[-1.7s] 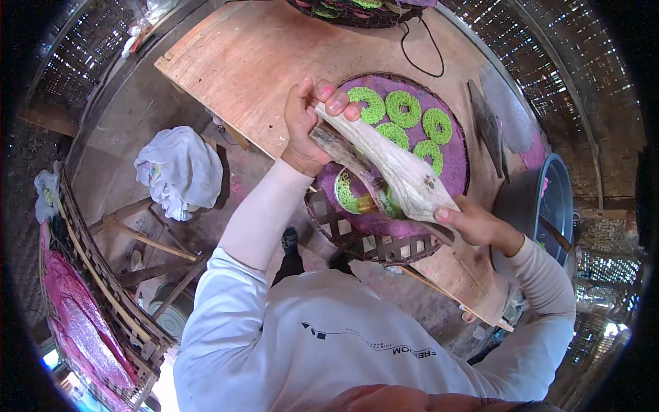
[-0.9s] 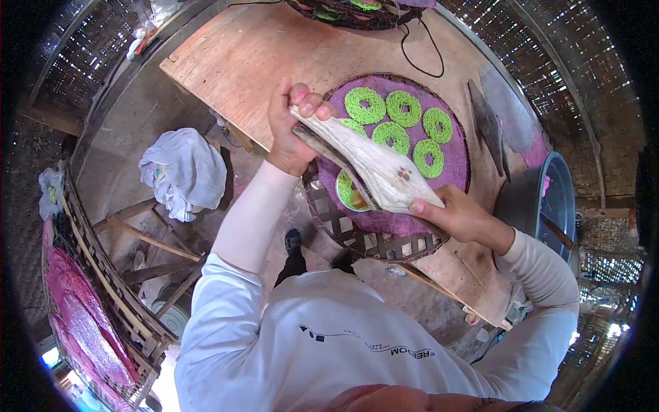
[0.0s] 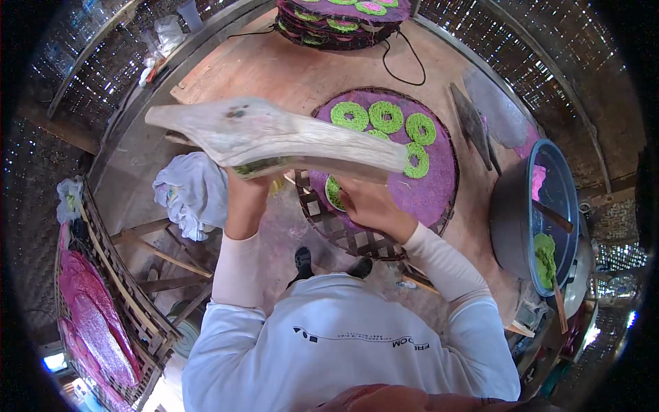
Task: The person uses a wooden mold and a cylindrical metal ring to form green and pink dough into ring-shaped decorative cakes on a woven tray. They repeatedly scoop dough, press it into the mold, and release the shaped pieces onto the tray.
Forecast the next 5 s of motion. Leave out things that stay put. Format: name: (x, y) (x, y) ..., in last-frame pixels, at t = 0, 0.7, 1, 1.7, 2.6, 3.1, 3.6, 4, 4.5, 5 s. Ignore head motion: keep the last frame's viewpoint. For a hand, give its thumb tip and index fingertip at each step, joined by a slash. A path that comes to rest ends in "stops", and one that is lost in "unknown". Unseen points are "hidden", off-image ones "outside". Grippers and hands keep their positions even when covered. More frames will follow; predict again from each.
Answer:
pale wooden press handle with white plunger: (270, 131) (262, 130) (264, 127) (261, 126) (411, 125) (417, 159) (411, 165) (411, 154) (401, 168) (417, 142)
wooden press mold with brass cylinder: (270, 168) (266, 163) (266, 162) (263, 160) (386, 150) (399, 172) (394, 180) (397, 168) (388, 185) (387, 131)
white shaping ring: (340, 193) (343, 191) (344, 191) (349, 188) (388, 189) stops
left hand: (286, 162)/(271, 140) (278, 161)/(268, 146) (278, 159)/(271, 147) (280, 160)/(271, 143) (421, 173)/(423, 133) (345, 67)/(357, 97) (344, 89)/(348, 114) (347, 78)/(345, 106) (339, 96)/(337, 122) (428, 179)/(428, 139)
right hand: (346, 201)/(334, 184) (353, 194)/(334, 172) (349, 193)/(328, 173) (349, 211)/(359, 157) (461, 213)/(435, 189) (442, 189)/(433, 215) (435, 194)/(445, 217) (433, 187)/(450, 200) (426, 199)/(448, 219) (454, 171)/(436, 190)

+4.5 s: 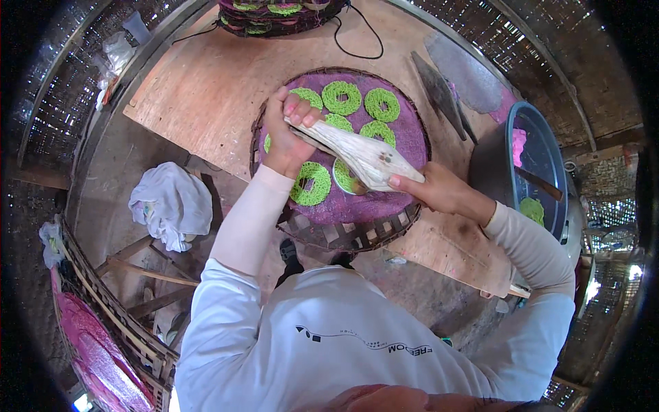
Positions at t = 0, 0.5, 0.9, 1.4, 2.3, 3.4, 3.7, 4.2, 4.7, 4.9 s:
pale wooden press handle with white plunger: (360, 152) (373, 123) (250, 120) (239, 136) (480, 231) (473, 115) (467, 114) (454, 120) (487, 131) (490, 130)
wooden press mold with brass cylinder: (348, 173) (336, 116) (255, 156) (249, 164) (384, 218) (407, 182) (426, 166) (427, 169) (459, 178) (469, 183)
white shaping ring: (352, 174) (352, 174) (353, 170) (400, 177) hidden (401, 179) stops
wooden spatula for green dough: (555, 270) (555, 270) (555, 270) (555, 270) (555, 270) (553, 256) (571, 236) (560, 228) (563, 264) (569, 277)
left hand: (281, 85)/(283, 114) (390, 163)/(385, 117) (269, 148)/(264, 133) (260, 152)/(251, 142) (391, 217)/(423, 194) (440, 114)/(445, 67) (448, 122)/(444, 84) (445, 122)/(440, 99) (479, 144)/(468, 119) (487, 154)/(482, 141)
right hand: (392, 183)/(423, 199) (419, 150)/(403, 172) (354, 195)/(357, 138) (395, 196)/(414, 143) (506, 156)/(519, 122) (551, 255)/(553, 255) (563, 237)/(563, 234) (550, 230)/(548, 226) (549, 265)/(548, 262) (563, 278)/(562, 272)

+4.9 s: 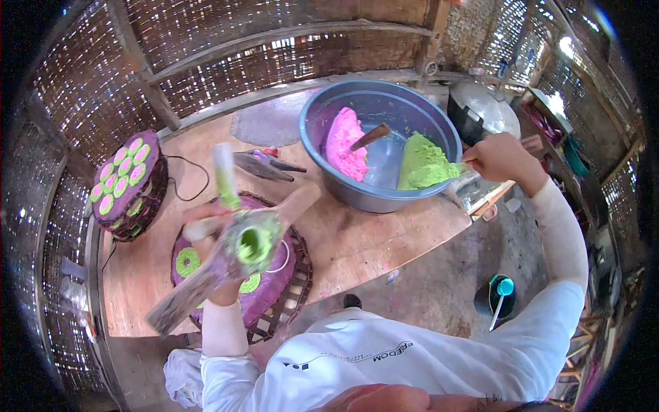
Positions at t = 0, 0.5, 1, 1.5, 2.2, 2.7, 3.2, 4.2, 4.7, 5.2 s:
pale wooden press handle with white plunger: (224, 206) (221, 183) (216, 183) (199, 178) (264, 237) (344, 212) (265, 264) (251, 154) (319, 219) (173, 292)
wooden press mold with brass cylinder: (247, 247) (249, 231) (242, 219) (231, 201) (172, 238) (202, 241) (263, 287) (237, 169) (295, 243) (180, 321)
round woven tray with purple liner: (242, 268) (242, 268) (242, 268) (242, 268) (242, 268) (242, 268) (242, 268) (239, 269) (232, 271) (225, 277)
wooden spatula for green dough: (474, 162) (375, 209) (317, 231) (334, 216) (449, 159) (445, 165) stops
scoop of green dough: (438, 173) (308, 213) (265, 217) (269, 187) hidden hidden hidden hidden hidden hidden
left hand: (242, 218)/(225, 219) (266, 200)/(240, 192) (245, 208)/(240, 195) (247, 180)/(221, 171) (176, 223)/(179, 213) (229, 235)/(217, 224) (307, 308)/(284, 277) (237, 340)/(224, 335) (167, 293)/(152, 281) (103, 321)/(98, 273)
right hand: (476, 165)/(472, 162) (384, 209)/(391, 219) (326, 242)/(309, 223) (338, 224)/(338, 211) (395, 176)/(394, 174) (359, 207)/(318, 210) (302, 322)/(276, 245) (264, 196)/(257, 193) (325, 300)/(316, 281) (246, 291)/(255, 294)

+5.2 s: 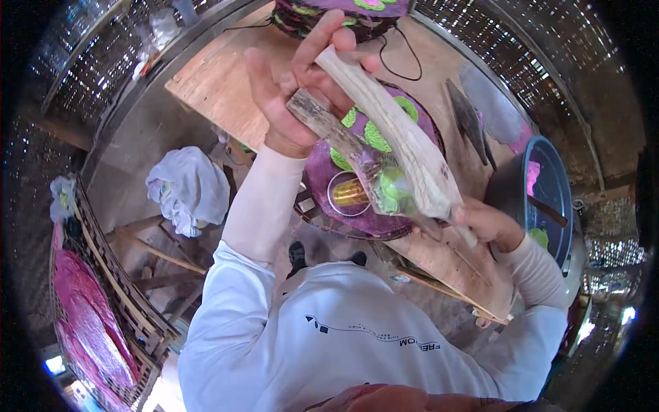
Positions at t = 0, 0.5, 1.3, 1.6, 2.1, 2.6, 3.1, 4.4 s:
pale wooden press handle with white plunger: (404, 142) (360, 157) (366, 155) (341, 159) (385, 146) (295, 122) (266, 133) (329, 144)
wooden press mold with brass cylinder: (362, 170) (336, 173) (345, 172) (324, 175) (364, 168) (292, 168) (267, 174) (314, 177)
white shaping ring: (349, 193) (349, 193) (349, 193) (349, 193) (349, 193) (349, 193) (349, 194) (392, 215)
left hand: (242, 57)/(338, 14) (268, 98)/(284, 106) (281, 94)/(289, 112) (255, 96)/(265, 111) (271, 96)/(329, 79) (321, 163)/(306, 132) (289, 173)/(276, 153) (344, 180)/(336, 153)
right hand: (446, 217)/(416, 214) (404, 197)/(401, 198) (402, 195)/(419, 203) (379, 198)/(403, 208) (419, 191)/(430, 205) (363, 211)/(367, 165) (353, 217)/(357, 165) (423, 206)/(432, 177)

